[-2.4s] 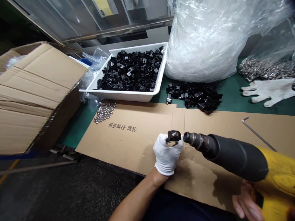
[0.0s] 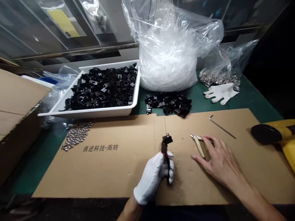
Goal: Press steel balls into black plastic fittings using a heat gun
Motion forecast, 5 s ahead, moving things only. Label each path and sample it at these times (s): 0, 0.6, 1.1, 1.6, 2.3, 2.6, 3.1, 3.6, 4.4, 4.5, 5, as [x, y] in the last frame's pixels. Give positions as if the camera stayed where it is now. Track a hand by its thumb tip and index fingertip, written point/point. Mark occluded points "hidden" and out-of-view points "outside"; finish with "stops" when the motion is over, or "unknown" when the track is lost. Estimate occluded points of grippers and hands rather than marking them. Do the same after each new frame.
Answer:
red and black pliers: [165, 155] [170, 159] [168, 163] [172, 165] [173, 170] [173, 169] [170, 166] [168, 164] [167, 164] [168, 166] [169, 166]
metal hex key: [222, 128] [218, 123] [200, 138] [196, 145] [196, 151] [195, 149] [186, 147] [180, 148] [176, 150] [177, 151] [185, 152]
black plastic fitting: [167, 140] [175, 146] [177, 149] [182, 153] [183, 156] [181, 154] [175, 151] [172, 149] [169, 149] [170, 150] [174, 151]
small steel ball insert: [167, 135] [177, 143] [179, 148] [184, 150] [186, 153] [185, 150] [178, 147] [176, 146] [173, 146] [174, 147] [178, 148]
left hand: [164, 153]/[173, 157] [170, 159]/[175, 166] [171, 165]/[173, 166] [175, 169]/[177, 167] [176, 172]/[179, 174] [177, 170]/[178, 179] [173, 168]/[177, 177] [171, 165]/[176, 177] [170, 166]/[175, 176] [170, 167]/[176, 176] [171, 169]/[174, 177]
right hand: [197, 154]/[203, 137] [219, 124]/[220, 124] [209, 146]/[200, 138] [203, 156]/[194, 146] [202, 160]/[192, 151] [199, 157]/[190, 148] [190, 156]/[184, 145] [186, 158]/[182, 145] [181, 160]/[180, 147] [182, 161]/[181, 148] [190, 157]/[184, 147]

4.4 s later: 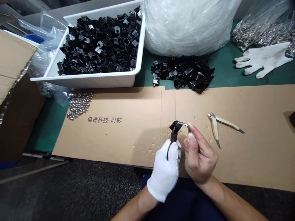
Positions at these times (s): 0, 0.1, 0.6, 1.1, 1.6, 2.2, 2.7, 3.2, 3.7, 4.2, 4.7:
red and black pliers: [172, 142] [173, 143] [174, 144] [174, 145] [173, 143] [94, 147] [90, 150] [90, 149] [88, 149] [76, 116] [74, 86]
metal hex key: [189, 129] [190, 130] [200, 131] [207, 131] [202, 132] [120, 124] [97, 104] [89, 104] [78, 103] [136, 117] [161, 127]
black plastic fitting: [176, 126] [177, 128] [181, 130] [184, 132] [182, 130] [88, 134] [85, 137] [86, 137] [83, 138] [68, 99] hidden
small steel ball insert: [180, 123] [181, 124] [186, 127] [189, 129] [188, 127] [111, 123] [91, 105] hidden hidden hidden hidden
left hand: [175, 144]/[179, 153] [175, 144]/[180, 154] [176, 147]/[178, 154] [177, 148]/[177, 155] [175, 146]/[175, 154] [89, 150]/[108, 145] [83, 152]/[102, 143] [84, 152]/[101, 143] [82, 153]/[101, 143] [74, 114]/[89, 116] [79, 98]/[73, 92]
right hand: [189, 140]/[191, 126] [190, 141]/[192, 126] [204, 138]/[196, 126] [213, 134]/[201, 125] [202, 131]/[195, 129] [116, 123]/[124, 128] [90, 102]/[96, 104] [84, 108]/[90, 106] [73, 107]/[83, 104] [137, 121]/[137, 119] [166, 133]/[162, 130]

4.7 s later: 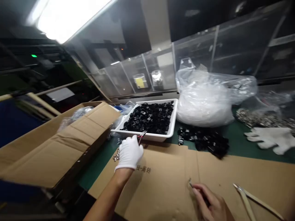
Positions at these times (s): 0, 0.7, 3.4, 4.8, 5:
red and black pliers: [140, 138] [191, 152] [190, 176] [194, 178] [194, 178]
metal hex key: [192, 185] [183, 198] [268, 175] stops
black plastic fitting: hidden [198, 147] [194, 163] [199, 165] [199, 165]
left hand: [140, 146]/[137, 141] [190, 158]/[187, 151] [195, 181]/[197, 177] [197, 183]/[199, 179] [197, 182]/[199, 178]
right hand: [197, 194]/[193, 190] [193, 203]/[188, 206] outside outside outside

